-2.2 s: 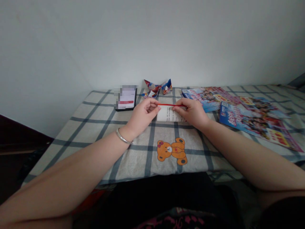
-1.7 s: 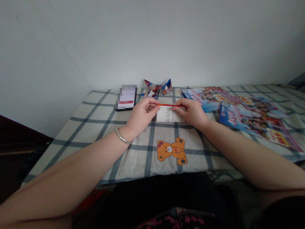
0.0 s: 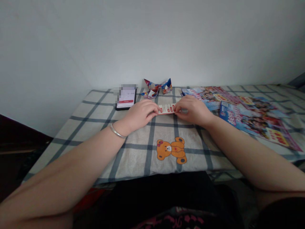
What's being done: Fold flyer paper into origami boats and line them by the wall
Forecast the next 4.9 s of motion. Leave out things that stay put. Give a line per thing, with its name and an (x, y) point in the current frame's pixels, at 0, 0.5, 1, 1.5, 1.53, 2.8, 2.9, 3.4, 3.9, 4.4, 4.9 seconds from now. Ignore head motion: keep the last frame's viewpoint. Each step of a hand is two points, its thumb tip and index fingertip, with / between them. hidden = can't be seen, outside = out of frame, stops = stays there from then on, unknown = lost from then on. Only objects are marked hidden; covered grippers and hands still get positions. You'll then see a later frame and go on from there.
left hand: (157, 113)/(157, 115) (156, 118)/(158, 119) (162, 120)/(159, 120) (160, 115)/(160, 117) (160, 115)/(160, 116) (159, 114)/(163, 113) (159, 114)/(163, 113) (161, 115)/(162, 112) (161, 116)/(158, 113) (161, 117)/(155, 114) (164, 120)/(160, 112)
right hand: (177, 112)/(176, 114) (178, 118)/(176, 120) (174, 117)/(174, 119) (173, 112)/(169, 111) (173, 112)/(168, 111) (172, 112)/(165, 108) (172, 112)/(166, 108) (174, 112)/(170, 109) (175, 111)/(177, 111) (176, 110)/(179, 111) (168, 117)/(170, 109)

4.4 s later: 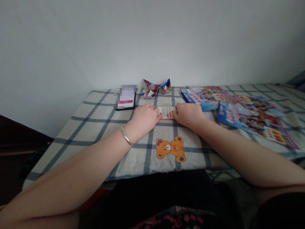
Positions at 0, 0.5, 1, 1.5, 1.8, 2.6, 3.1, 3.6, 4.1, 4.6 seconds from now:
left hand: (160, 117)/(155, 114) (164, 120)/(159, 112) (165, 125)/(160, 115) (164, 116)/(157, 113) (160, 111)/(159, 107) (165, 119)/(163, 107) (158, 120)/(161, 109) (158, 120)/(163, 110) (159, 119)/(169, 115) (158, 114)/(166, 106)
right hand: (175, 110)/(178, 111) (168, 117)/(170, 109) (168, 123)/(166, 112) (172, 112)/(170, 111) (173, 109)/(171, 101) (166, 116)/(167, 101) (175, 114)/(169, 104) (178, 112)/(168, 105) (174, 109)/(169, 105) (176, 103)/(172, 106)

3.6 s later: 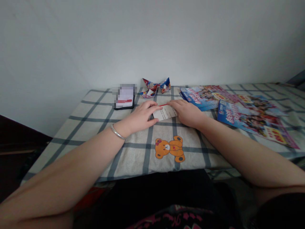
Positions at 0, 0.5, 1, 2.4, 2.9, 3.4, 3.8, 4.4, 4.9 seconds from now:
small red and white printed flyer paper: (164, 113) (166, 113) (166, 109) (164, 106) (163, 106) (168, 112) (164, 108) (164, 107) (163, 111)
left hand: (157, 119)/(162, 109) (158, 119)/(169, 114) (157, 113)/(165, 105) (160, 117)/(156, 117) (159, 119)/(156, 118) (162, 124)/(162, 124) (160, 120)/(161, 118) (161, 116)/(163, 117) (160, 113)/(162, 105)
right hand: (178, 111)/(167, 104) (174, 109)/(169, 104) (176, 103)/(172, 105) (168, 118)/(168, 120) (169, 118)/(169, 120) (177, 117)/(176, 121) (171, 130)/(164, 116) (171, 116)/(173, 119) (169, 114)/(171, 115)

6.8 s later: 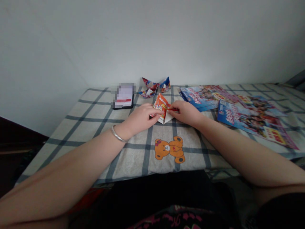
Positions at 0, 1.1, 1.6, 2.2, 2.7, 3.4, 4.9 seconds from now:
left hand: (159, 116)/(163, 115) (162, 121)/(167, 120) (162, 123)/(168, 123) (161, 124)/(168, 125) (162, 125)/(168, 124) (162, 125)/(167, 122) (164, 126)/(169, 120)

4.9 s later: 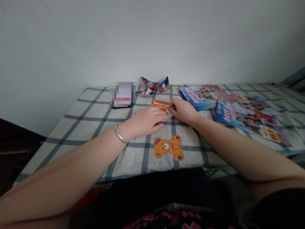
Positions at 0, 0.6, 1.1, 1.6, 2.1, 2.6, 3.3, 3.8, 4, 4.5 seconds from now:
left hand: (163, 125)/(168, 119) (165, 125)/(167, 120) (164, 125)/(167, 116) (163, 124)/(166, 116) (161, 122)/(165, 117) (156, 120)/(162, 120) (160, 124)/(160, 120) (160, 122)/(164, 115) (160, 120)/(163, 116) (158, 116)/(157, 116)
right hand: (170, 108)/(170, 109) (168, 111)/(167, 111) (170, 112)/(166, 113) (172, 114)/(167, 115) (175, 112)/(172, 113) (180, 107)/(181, 109) (178, 108)/(177, 109) (177, 108)/(177, 111) (175, 111)/(174, 112) (170, 112)/(168, 112)

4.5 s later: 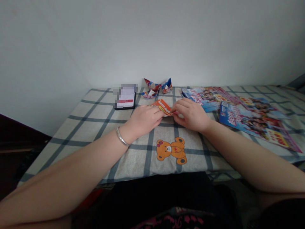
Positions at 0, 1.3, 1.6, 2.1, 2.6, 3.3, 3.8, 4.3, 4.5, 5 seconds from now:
small red and white printed flyer paper: (163, 108) (164, 104) (166, 102) (168, 112) (170, 114) (168, 111) (166, 113) stops
left hand: (160, 118)/(160, 117) (158, 109)/(159, 100) (159, 108)/(159, 102) (159, 109)/(158, 118) (162, 124)/(168, 122) (157, 118)/(160, 116) (160, 121)/(164, 120) (162, 126)/(169, 128) stops
right hand: (173, 114)/(170, 114) (174, 108)/(173, 96) (174, 108)/(170, 104) (176, 112)/(172, 104) (178, 113)/(175, 104) (182, 112)/(173, 111) (176, 118)/(172, 119) (177, 114)/(178, 118) (175, 113)/(177, 117) (174, 113)/(176, 115)

